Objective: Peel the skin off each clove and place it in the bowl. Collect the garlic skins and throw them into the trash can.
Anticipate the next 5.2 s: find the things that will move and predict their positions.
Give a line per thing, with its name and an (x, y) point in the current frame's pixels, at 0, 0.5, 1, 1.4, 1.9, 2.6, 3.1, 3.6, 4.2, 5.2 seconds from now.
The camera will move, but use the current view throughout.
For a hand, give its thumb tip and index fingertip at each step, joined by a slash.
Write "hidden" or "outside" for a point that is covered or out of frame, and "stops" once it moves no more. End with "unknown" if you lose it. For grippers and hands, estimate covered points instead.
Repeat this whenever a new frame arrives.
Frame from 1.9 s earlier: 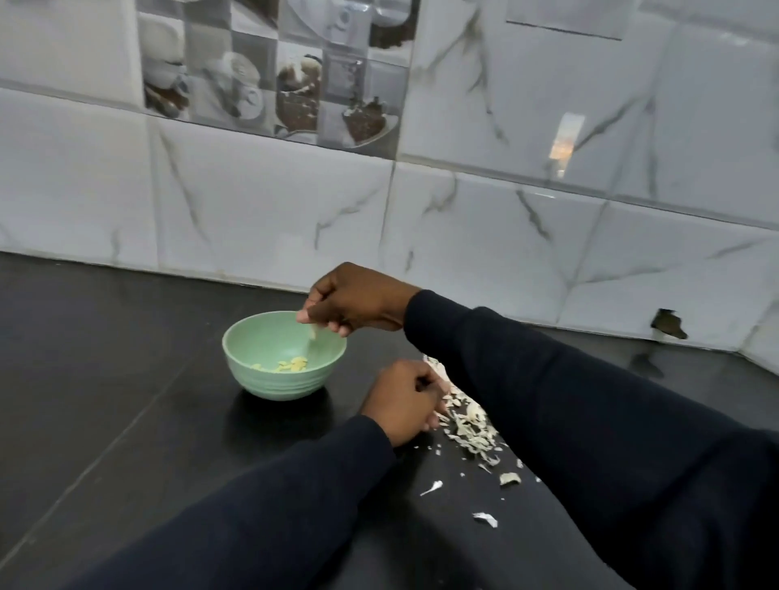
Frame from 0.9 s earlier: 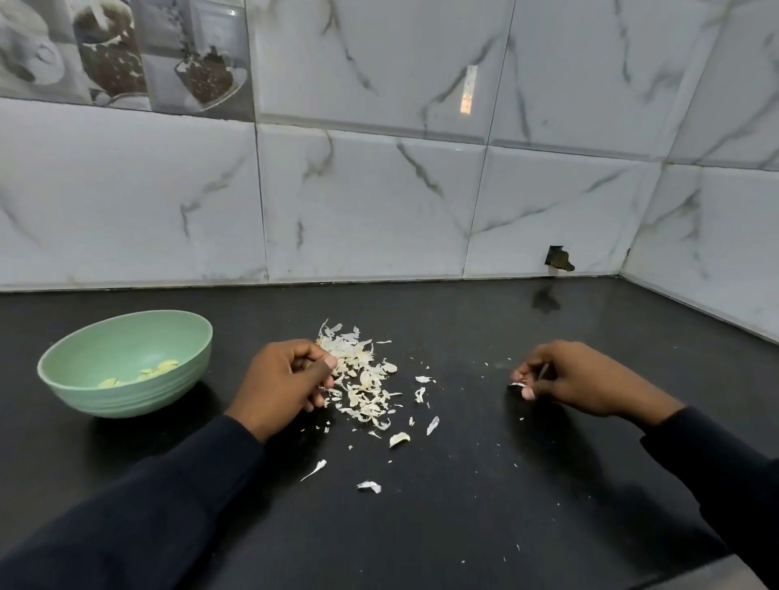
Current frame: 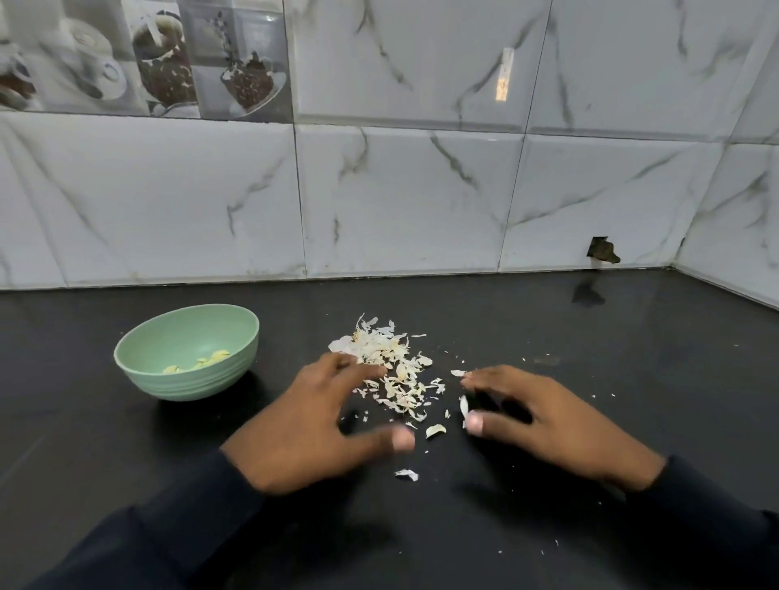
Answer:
pile of garlic skins: (392, 367) (381, 358) (384, 352) (385, 363) (398, 374) (398, 371) (399, 375) (404, 369) (397, 393) hidden
left hand: (410, 440)/(397, 369) (408, 392)/(396, 348) (355, 293)/(359, 336) (371, 288)/(367, 285) (365, 305)/(385, 338) (364, 297)/(386, 311) (392, 329)/(391, 328) (387, 320)/(395, 335) (388, 315)/(368, 305) (391, 326)/(382, 338)
right hand: (465, 420)/(457, 383) (403, 389)/(409, 347) (414, 302)/(406, 319) (381, 328)/(368, 329) (422, 321)/(410, 342) (411, 319)/(403, 342) (397, 342)/(380, 347) (419, 365)/(400, 351) (391, 340)/(367, 328) (405, 332)/(377, 344)

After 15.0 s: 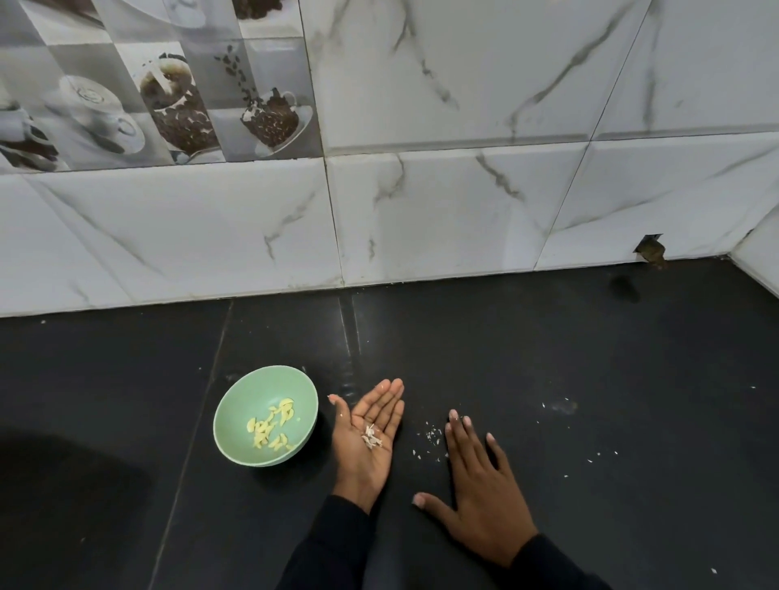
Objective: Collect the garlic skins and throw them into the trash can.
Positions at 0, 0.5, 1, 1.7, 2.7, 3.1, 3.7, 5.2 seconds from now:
small bunch of garlic skin scraps: (371, 437) (370, 430) (376, 440) (421, 444) (718, 530) outside outside hidden
left hand: (338, 391)/(390, 390) (332, 387)/(386, 382) (338, 395)/(393, 393) (388, 398)/(442, 396) (690, 455)/(756, 482) outside outside outside
right hand: (419, 490)/(451, 425) (402, 416)/(411, 381) (435, 459)/(426, 459) (419, 429)/(425, 432) outside outside outside outside

